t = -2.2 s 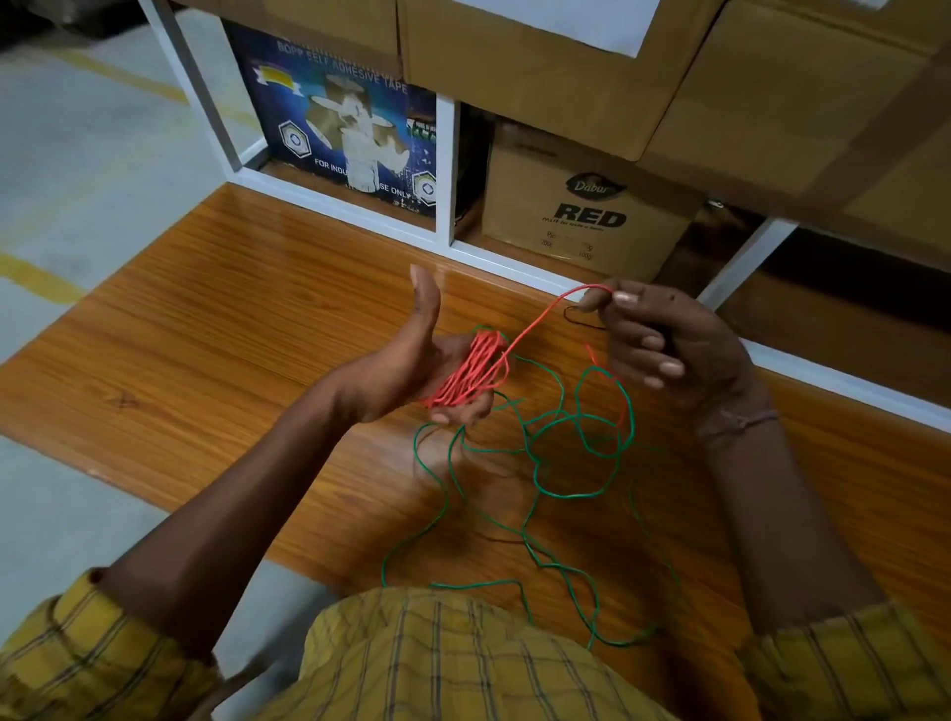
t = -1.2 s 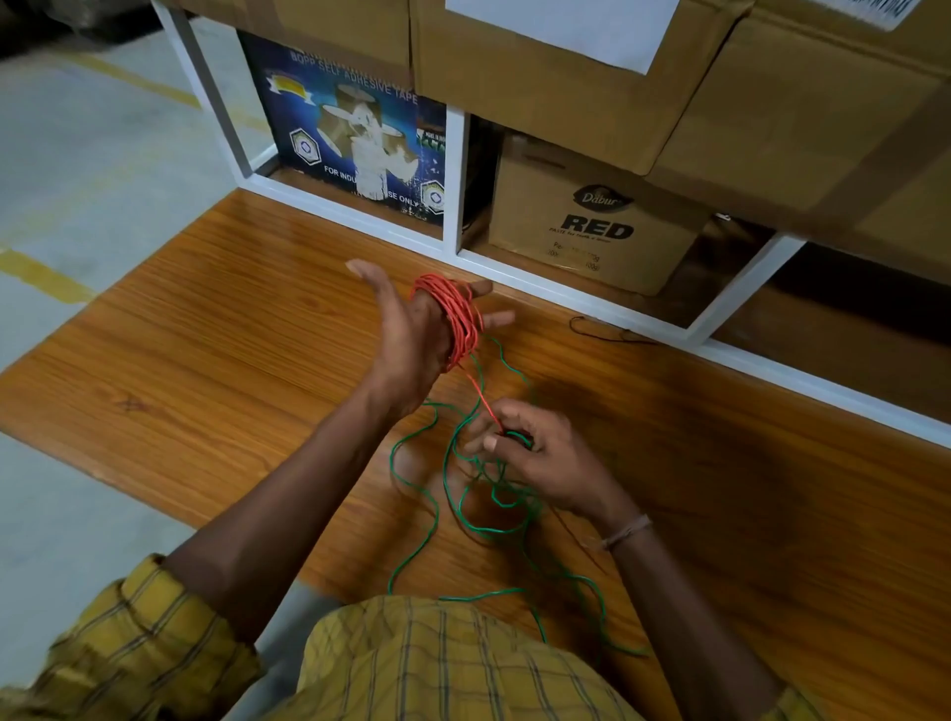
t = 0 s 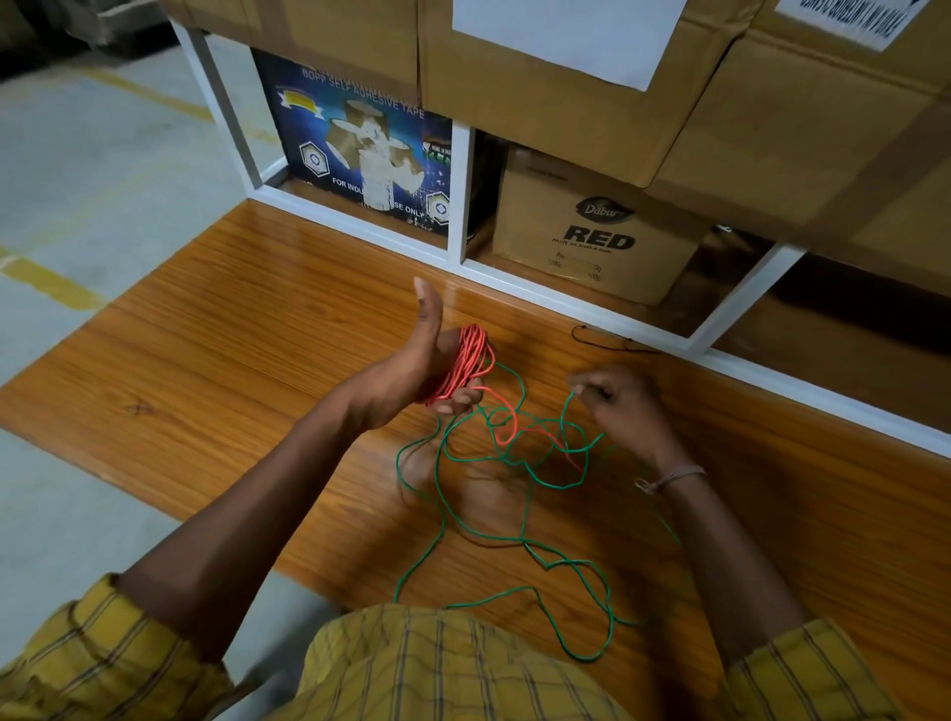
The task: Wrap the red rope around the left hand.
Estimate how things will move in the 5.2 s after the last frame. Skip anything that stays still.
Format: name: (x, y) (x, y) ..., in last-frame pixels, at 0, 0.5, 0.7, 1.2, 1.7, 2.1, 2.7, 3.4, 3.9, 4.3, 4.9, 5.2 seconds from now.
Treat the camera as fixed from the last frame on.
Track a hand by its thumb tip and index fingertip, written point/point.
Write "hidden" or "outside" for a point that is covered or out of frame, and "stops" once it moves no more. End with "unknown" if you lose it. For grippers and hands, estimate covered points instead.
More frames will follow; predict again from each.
red rope: (467, 364) (477, 337) (482, 342) (475, 339) (510, 371) (491, 328) (489, 358) (482, 320) (468, 338) (475, 384) (485, 342) (455, 325)
left hand: (430, 280)/(499, 363) (414, 243)/(515, 344) (422, 250)/(513, 333) (422, 257)/(505, 346) (426, 272)/(568, 388) (386, 251)/(533, 308) (469, 296)/(501, 389) (371, 238)/(526, 308) (452, 290)/(495, 375) (466, 321)/(487, 404) (377, 256)/(529, 331) (427, 271)/(488, 340)
right hand: (582, 390)/(567, 380) (578, 386)/(564, 381) (576, 370)/(554, 364) (577, 368)/(545, 376) (546, 329)/(548, 345) (499, 435)/(487, 448) (626, 319)/(592, 334) (496, 410)/(484, 422) (524, 404)/(516, 428) (631, 291)/(602, 311) (505, 398)/(497, 409) (464, 464)/(466, 472)

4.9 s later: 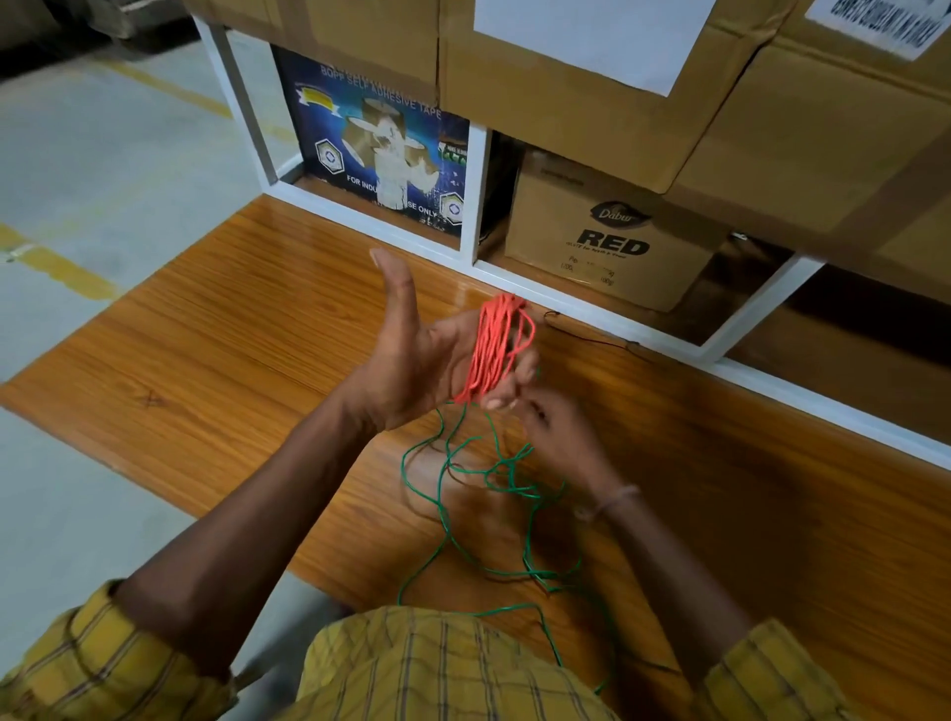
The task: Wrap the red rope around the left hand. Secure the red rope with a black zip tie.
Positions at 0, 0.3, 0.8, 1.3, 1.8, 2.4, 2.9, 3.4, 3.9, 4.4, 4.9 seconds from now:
red rope: (496, 345) (467, 327) (485, 376) (496, 375) (508, 371) (521, 370) (526, 377) (509, 353) (492, 355) (497, 366) (497, 365)
black zip tie: (580, 336) (580, 336) (580, 336) (580, 336) (580, 336) (580, 336) (580, 336) (568, 319) (556, 320) (522, 345) (505, 333)
left hand: (393, 256)/(542, 336) (443, 273)/(500, 344) (459, 297)/(507, 397) (483, 330)/(472, 372) (503, 324)/(519, 357) (511, 300)/(515, 351) (516, 330)/(508, 351) (495, 314)/(485, 332) (480, 314)/(474, 332) (477, 315)/(472, 339) (483, 309)/(476, 338)
right hand: (514, 402)/(506, 412) (472, 467)/(474, 475) (554, 335)/(547, 334) (547, 371)/(545, 365) (541, 365)/(547, 364) (558, 368)/(567, 364) (556, 369)/(560, 369) (582, 334)/(580, 331) (576, 341)/(568, 339) (546, 350)/(541, 352) (527, 359)/(525, 359)

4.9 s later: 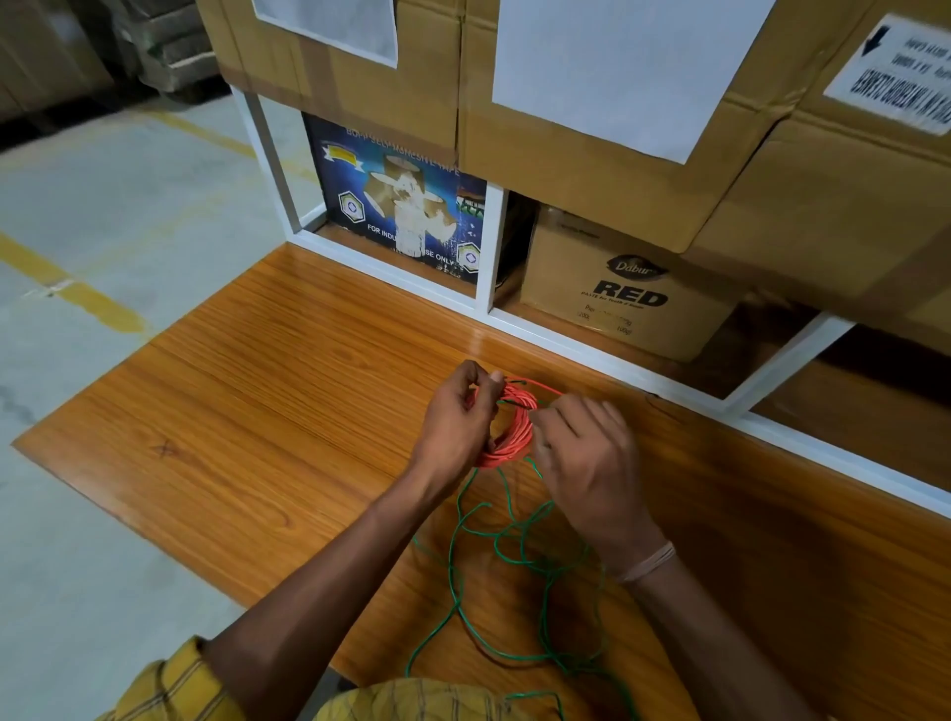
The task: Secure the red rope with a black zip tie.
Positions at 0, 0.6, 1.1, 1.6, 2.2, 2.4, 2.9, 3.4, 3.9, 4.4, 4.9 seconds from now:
red rope: (511, 427) (514, 433) (518, 438) (521, 437) (532, 449) (532, 450) (535, 453) (530, 457) (520, 469) (514, 480) (514, 480)
black zip tie: (520, 406) (536, 412) (551, 411) (542, 405) (550, 404) (550, 404) (553, 408) (555, 437) (550, 440) (540, 455) (541, 451)
left hand: (498, 369)/(491, 398) (513, 381)/(507, 378) (519, 387)/(523, 388) (525, 379)/(531, 378) (542, 383)/(542, 394) (543, 385)/(545, 396) (546, 394)/(547, 402) (548, 414)/(551, 414) (542, 429)/(547, 425) (546, 437)/(545, 440) (550, 435)/(545, 443)
right hand: (543, 423)/(541, 423) (555, 417)/(552, 415) (572, 407)/(572, 380) (554, 411)/(559, 402) (567, 410)/(564, 399) (567, 411)/(564, 401) (571, 410)/(568, 399) (575, 410)/(585, 400) (570, 421)/(573, 417) (563, 420)/(566, 425) (562, 413)/(564, 418)

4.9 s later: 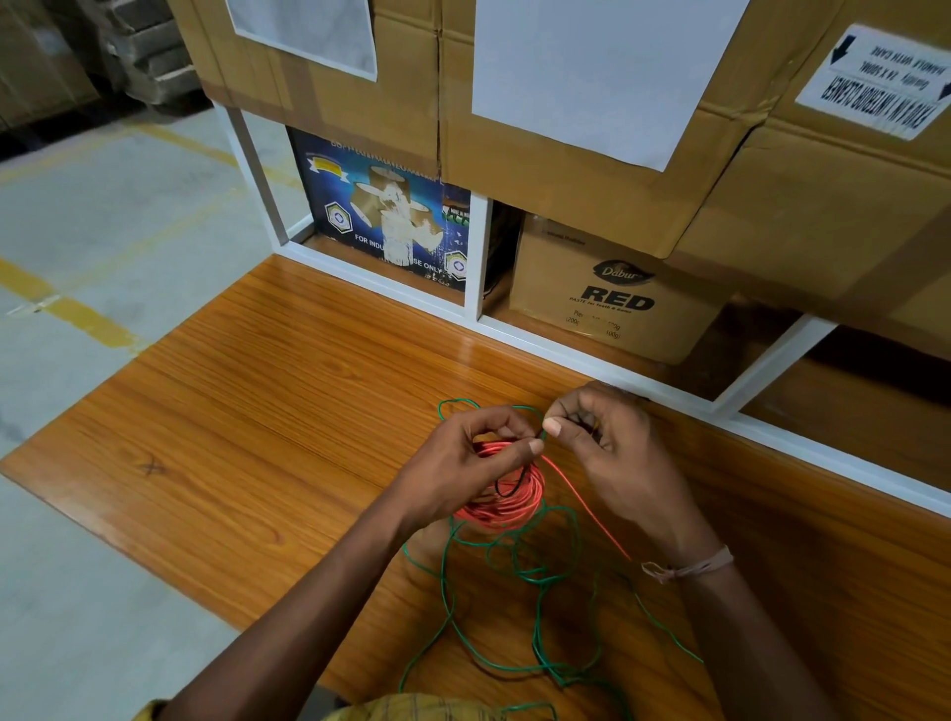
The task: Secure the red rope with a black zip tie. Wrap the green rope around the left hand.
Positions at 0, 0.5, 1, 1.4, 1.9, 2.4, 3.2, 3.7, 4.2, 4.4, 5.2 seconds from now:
red rope: (502, 491) (496, 499) (498, 510) (520, 500) (539, 471) (590, 395) (590, 387) stops
green rope: (520, 577) (520, 577) (520, 577) (520, 577) (520, 577) (520, 577) (520, 577) (515, 573) (498, 578) (468, 587) (537, 587)
black zip tie: (529, 461) (539, 438) (551, 417) (562, 404) (559, 383) (604, 354) (624, 371) stops
left hand: (537, 444)/(533, 453) (525, 463)/(513, 470) (524, 462)/(521, 472) (539, 453)/(528, 466) (551, 420)/(545, 430) (575, 380)/(565, 374) (515, 462)/(520, 446) (442, 503)/(451, 508) (462, 523)/(458, 525) (449, 536)/(454, 520) (556, 439)/(561, 448)
right hand: (549, 422)/(551, 427) (568, 412)/(568, 419) (559, 403)/(555, 393) (566, 389)/(563, 404) (587, 371)/(575, 382) (605, 380)/(606, 377) (624, 488)/(630, 468) (622, 571)/(614, 556) (531, 583)/(524, 567) (492, 564)/(503, 508) (536, 621)/(532, 614)

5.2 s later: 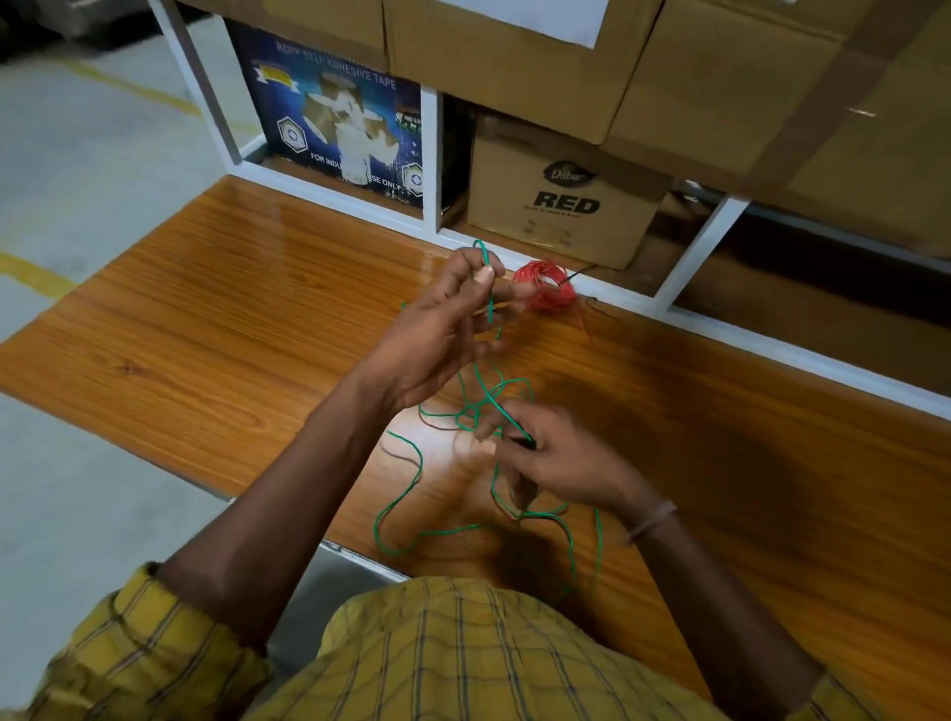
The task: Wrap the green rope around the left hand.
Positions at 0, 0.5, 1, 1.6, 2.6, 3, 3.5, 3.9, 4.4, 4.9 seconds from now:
green rope: (487, 416) (492, 427) (483, 430) (479, 411) (473, 382) (465, 391) (475, 395) (472, 381) (458, 382) (476, 377)
left hand: (496, 274)/(500, 280) (513, 358)/(520, 370) (470, 331)/(508, 322) (476, 322)/(487, 319) (473, 283)/(498, 273) (471, 308)/(490, 310) (479, 362)/(512, 368) (474, 309)/(506, 305) (459, 295)/(476, 292) (479, 341)/(506, 358)
right hand: (487, 442)/(485, 439) (564, 339)/(551, 356) (505, 367)/(499, 390) (501, 386)/(500, 401) (475, 379)/(452, 404) (481, 410)/(477, 414) (539, 299)/(534, 314) (484, 386)/(468, 392) (489, 409)/(483, 407) (526, 327)/(527, 335)

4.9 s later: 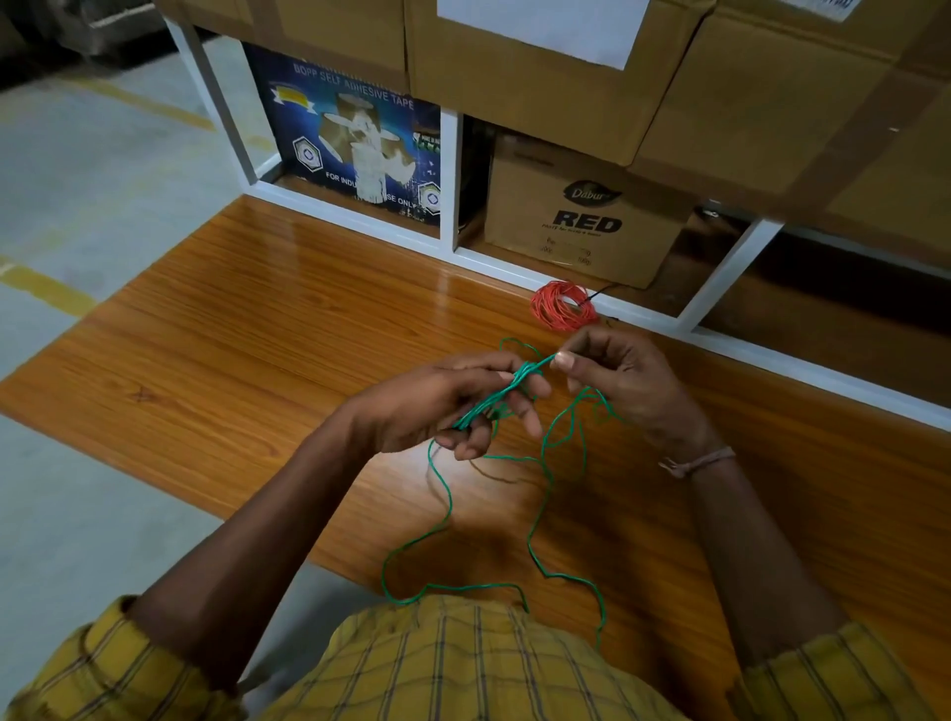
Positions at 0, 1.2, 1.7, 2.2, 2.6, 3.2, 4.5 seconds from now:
green rope: (501, 409) (511, 424) (519, 374) (500, 383) (518, 380) (498, 338) (505, 380)
left hand: (507, 376)/(535, 393) (519, 361)/(529, 373) (523, 320)/(579, 328) (507, 335)/(520, 332) (526, 346)/(565, 362) (503, 308)/(524, 288) (504, 361)/(517, 370)
right hand: (556, 360)/(556, 368) (608, 373)/(589, 380) (529, 395)/(508, 390) (537, 406)/(542, 429) (585, 324)/(576, 336) (503, 439)/(495, 446) (552, 395)/(552, 411)

